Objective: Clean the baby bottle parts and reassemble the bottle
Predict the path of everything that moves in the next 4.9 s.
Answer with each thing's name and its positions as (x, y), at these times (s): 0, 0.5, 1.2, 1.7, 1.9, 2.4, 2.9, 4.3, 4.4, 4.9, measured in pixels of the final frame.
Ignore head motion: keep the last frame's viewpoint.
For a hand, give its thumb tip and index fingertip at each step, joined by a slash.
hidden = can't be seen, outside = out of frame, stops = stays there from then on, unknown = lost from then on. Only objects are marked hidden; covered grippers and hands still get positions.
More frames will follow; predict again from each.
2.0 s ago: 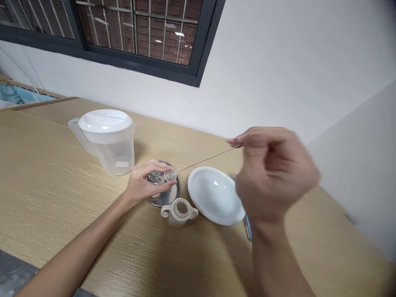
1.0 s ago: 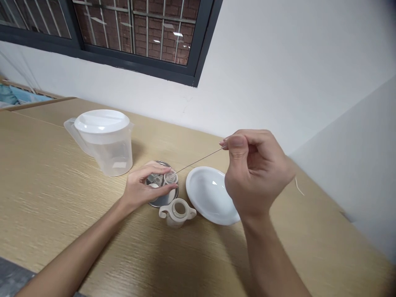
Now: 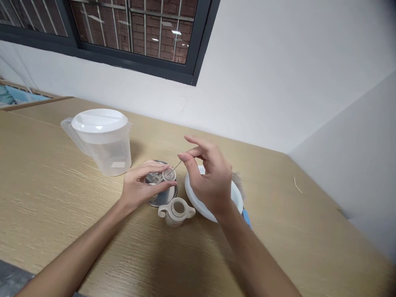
thin wire straw brush: (177, 166) (170, 165) (170, 165) (171, 163) (170, 164) hidden hidden (204, 157) (200, 158) (174, 165)
left hand: (173, 185)/(169, 168) (169, 180)/(165, 163) (170, 181)/(166, 164) (169, 181)/(166, 164) (169, 181)/(166, 165) (166, 179)/(165, 166) (169, 183)/(166, 170) stops
right hand: (185, 153)/(185, 138) (173, 161)/(175, 146) (175, 160)/(178, 163) (178, 158)/(175, 163) (177, 160)/(173, 164) (164, 169)/(172, 171) (170, 165)/(170, 173) (237, 136)/(237, 146) (230, 139)/(231, 148) (177, 156)/(176, 165)

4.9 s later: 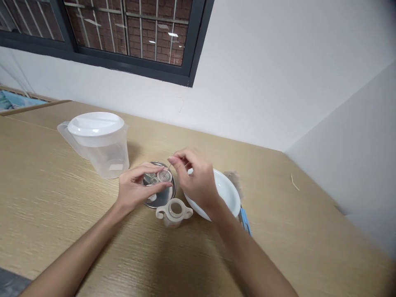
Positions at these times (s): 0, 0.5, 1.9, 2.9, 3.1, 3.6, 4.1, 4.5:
thin wire straw brush: (170, 167) (174, 165) (172, 168) (179, 165) (179, 164) (200, 155) (193, 158) (194, 157)
right hand: (172, 157)/(172, 166) (183, 152)/(182, 162) (175, 156)/(175, 165) (191, 150)/(190, 160) (194, 149)/(193, 160) (239, 131)/(238, 140) (222, 137)/(222, 146) (225, 133)/(226, 142)

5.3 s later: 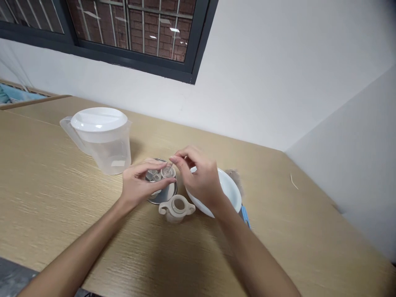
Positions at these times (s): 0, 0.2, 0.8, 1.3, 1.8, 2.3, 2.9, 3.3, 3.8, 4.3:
thin wire straw brush: (171, 166) (173, 165) (177, 163) (180, 162) (189, 159) (273, 136) (352, 131) (367, 132) (311, 131) (290, 128)
clear bottle straw with round white top and weighted tip: (168, 172) (166, 170) (165, 170) (169, 173) (168, 172) (166, 174) (165, 181) stops
left hand: (171, 182)/(167, 166) (170, 179)/(165, 165) (169, 179)/(165, 166) (172, 182)/(170, 170) (172, 181)/(170, 168) (171, 174)/(165, 167) (180, 170)/(170, 171) (177, 170)/(170, 174) (157, 159)/(149, 172) (146, 158)/(145, 169)
right hand: (174, 157)/(174, 165) (170, 161)/(170, 168) (169, 160)/(170, 168) (192, 147)/(192, 156) (210, 141)/(208, 151) (357, 105)/(331, 126) outside outside outside/(370, 124) (357, 104)/(340, 121)

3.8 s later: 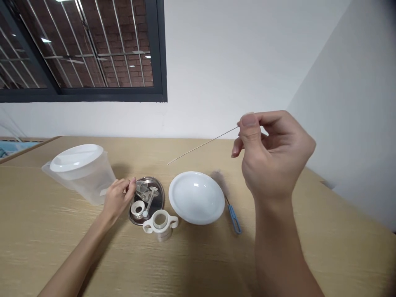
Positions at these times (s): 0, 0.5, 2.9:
thin wire straw brush: (203, 144) (196, 144) (201, 193)
left hand: (135, 181)/(131, 195) (124, 183)/(126, 194) (131, 198)/(131, 200)
right hand: (246, 114)/(242, 130) (230, 118)/(229, 129) (266, 194)/(272, 195)

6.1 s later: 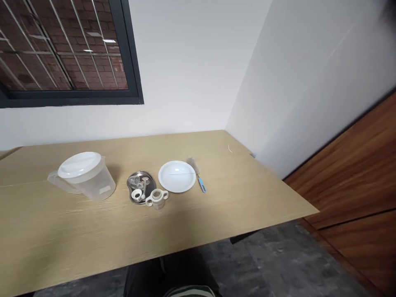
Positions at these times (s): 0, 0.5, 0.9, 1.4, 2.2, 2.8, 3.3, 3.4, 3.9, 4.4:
clear baby bottle with white handles: (157, 199) (157, 199) (159, 200) (148, 183) (137, 181) (143, 183) (144, 180) (142, 178) (143, 180) (142, 182)
large bottle brush with blue handle: (197, 175) (197, 175) (200, 174) (191, 174) (174, 176) (177, 182) (186, 171) (191, 165) (188, 170) (178, 180)

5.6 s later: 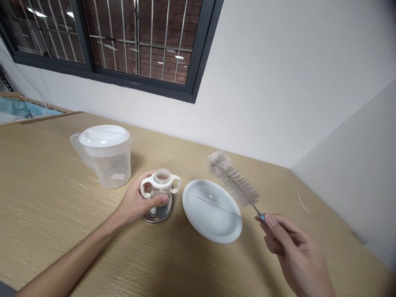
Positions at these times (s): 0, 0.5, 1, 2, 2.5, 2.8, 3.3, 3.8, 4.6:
clear baby bottle with white handles: (160, 187) (158, 186) (161, 192) (162, 192) (157, 189) (158, 193) (164, 197) (164, 199) (168, 201)
large bottle brush with blue handle: (247, 197) (250, 197) (260, 187) (244, 193) (220, 211) (214, 218) (217, 225) (217, 227) (215, 228)
left hand: (168, 197)/(162, 176) (158, 186)/(161, 175) (161, 189)/(166, 177) (168, 200)/(169, 180) (163, 200)/(164, 173) (163, 203)/(168, 180) (162, 207)/(175, 188) (162, 205)/(179, 192) (169, 209)/(180, 198)
right hand: (267, 218)/(259, 223) (270, 216)/(263, 221) (261, 216)/(261, 229) (259, 220)/(251, 230) (242, 230)/(234, 227) (233, 233)/(228, 226) (234, 239)/(233, 238) (237, 242)/(236, 245) (233, 234)/(238, 258)

